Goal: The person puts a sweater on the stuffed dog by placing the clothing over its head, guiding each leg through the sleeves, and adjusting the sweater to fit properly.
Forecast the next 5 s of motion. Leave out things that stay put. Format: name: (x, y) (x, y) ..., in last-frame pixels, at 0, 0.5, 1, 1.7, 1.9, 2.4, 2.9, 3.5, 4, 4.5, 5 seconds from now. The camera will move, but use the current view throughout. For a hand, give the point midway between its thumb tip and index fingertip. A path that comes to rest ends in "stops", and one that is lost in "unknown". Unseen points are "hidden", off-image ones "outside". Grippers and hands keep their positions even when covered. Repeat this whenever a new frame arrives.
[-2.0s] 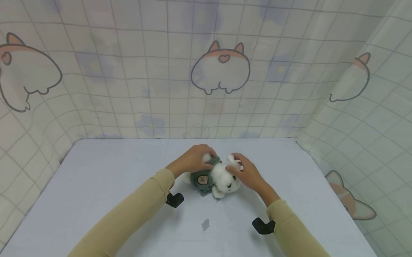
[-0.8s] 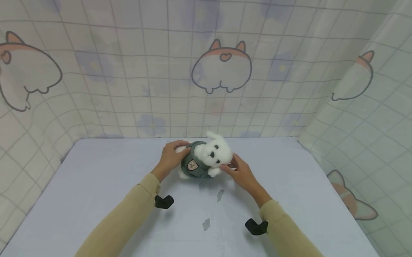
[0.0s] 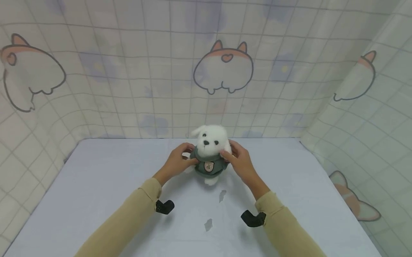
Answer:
white stuffed dog: (210, 152) (213, 156) (208, 158) (202, 161) (201, 159) (203, 157) (203, 164) (203, 166) (205, 167) stops
small green sweater with badge: (209, 164) (220, 166) (217, 167) (214, 167) (213, 160) (214, 157) (211, 163) (208, 164) (209, 165) stops
left hand: (197, 154) (205, 162) (184, 141) (197, 145) (192, 146) (190, 147) (190, 155) (199, 147) (208, 150) (202, 157) (207, 158)
right hand: (220, 145) (220, 140) (213, 143) (207, 147) (214, 145) (227, 152) (224, 160) (220, 160) stops

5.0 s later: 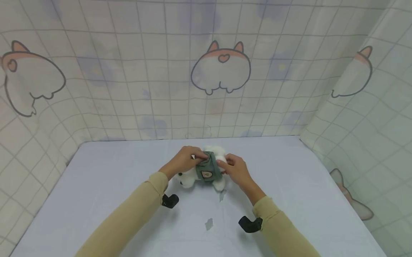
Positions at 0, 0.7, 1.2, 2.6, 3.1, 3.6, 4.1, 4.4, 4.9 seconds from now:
white stuffed dog: (203, 170) (204, 170) (204, 170) (201, 170) (201, 170) (201, 165) (199, 166) (201, 160) (206, 160)
left hand: (206, 158) (208, 160) (207, 160) (203, 158) (204, 156) (191, 157) (188, 163) (189, 150) (207, 147)
right hand: (217, 161) (218, 159) (211, 157) (212, 166) (215, 164) (220, 148) (211, 154) (218, 154) (217, 166)

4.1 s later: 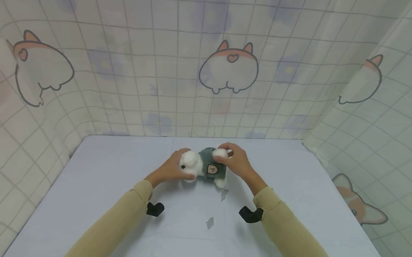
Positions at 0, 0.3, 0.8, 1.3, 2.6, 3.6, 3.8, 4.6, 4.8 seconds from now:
white stuffed dog: (203, 165) (206, 158) (211, 159) (211, 165) (211, 148) (211, 166) stops
small green sweater with badge: (212, 164) (214, 160) (210, 171) (208, 180) (212, 152) (211, 159) stops
left hand: (192, 161) (193, 148) (212, 145) (200, 140) (199, 149) (205, 157) (204, 159) (200, 155) (204, 154)
right hand: (216, 153) (222, 153) (221, 166) (220, 170) (224, 150) (218, 158) (218, 158) (222, 159) (219, 156)

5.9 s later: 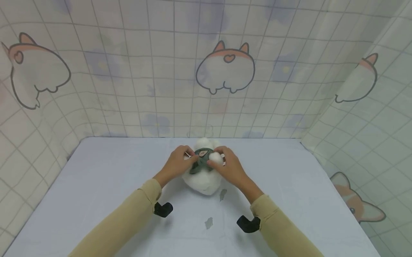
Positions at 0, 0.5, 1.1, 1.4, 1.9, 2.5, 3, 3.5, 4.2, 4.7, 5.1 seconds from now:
white stuffed dog: (204, 167) (199, 169) (200, 168) (201, 163) (210, 159) (216, 151) (210, 154) (210, 152) (210, 151) (209, 151) (209, 155)
small green sweater with badge: (202, 160) (200, 159) (201, 160) (201, 155) (209, 153) (214, 154) (208, 159) (208, 156) (209, 156) (208, 155) (207, 163)
left hand: (196, 156) (199, 157) (193, 160) (191, 153) (197, 151) (205, 153) (200, 150) (200, 149) (201, 147) (201, 161) (196, 171)
right hand: (210, 155) (205, 160) (211, 164) (212, 162) (214, 160) (219, 152) (214, 155) (219, 151) (219, 149) (213, 162) (214, 174)

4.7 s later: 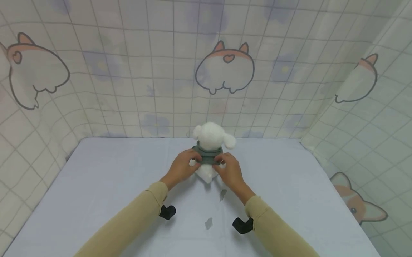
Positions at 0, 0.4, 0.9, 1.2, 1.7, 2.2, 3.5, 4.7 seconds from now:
white stuffed dog: (209, 151) (208, 155) (208, 151) (209, 150) (210, 150) (210, 152) (208, 153) (228, 149)
small green sweater with badge: (207, 156) (206, 163) (207, 160) (207, 160) (208, 157) (208, 157) (207, 159) (222, 150)
left hand: (201, 162) (196, 171) (199, 152) (203, 150) (203, 146) (199, 154) (199, 163) (215, 158)
right hand: (213, 162) (214, 174) (213, 154) (213, 153) (215, 147) (217, 152) (213, 158) (224, 147)

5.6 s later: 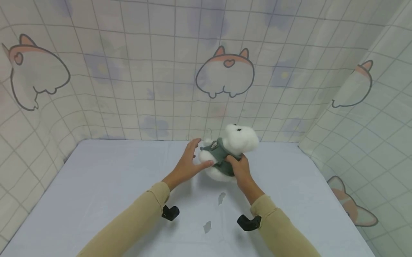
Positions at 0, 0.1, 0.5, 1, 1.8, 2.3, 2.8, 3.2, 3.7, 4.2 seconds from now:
white stuffed dog: (227, 152) (227, 152) (225, 152) (221, 145) (226, 147) (216, 150) (213, 149) (213, 149) (209, 148) (206, 147)
small green sweater with badge: (221, 156) (221, 157) (221, 157) (217, 150) (223, 152) (215, 158) (212, 158) (210, 159) (207, 160) (206, 159)
right hand: (227, 153) (226, 154) (226, 157) (224, 151) (223, 148) (216, 152) (214, 153) (212, 155) (212, 153) (210, 152)

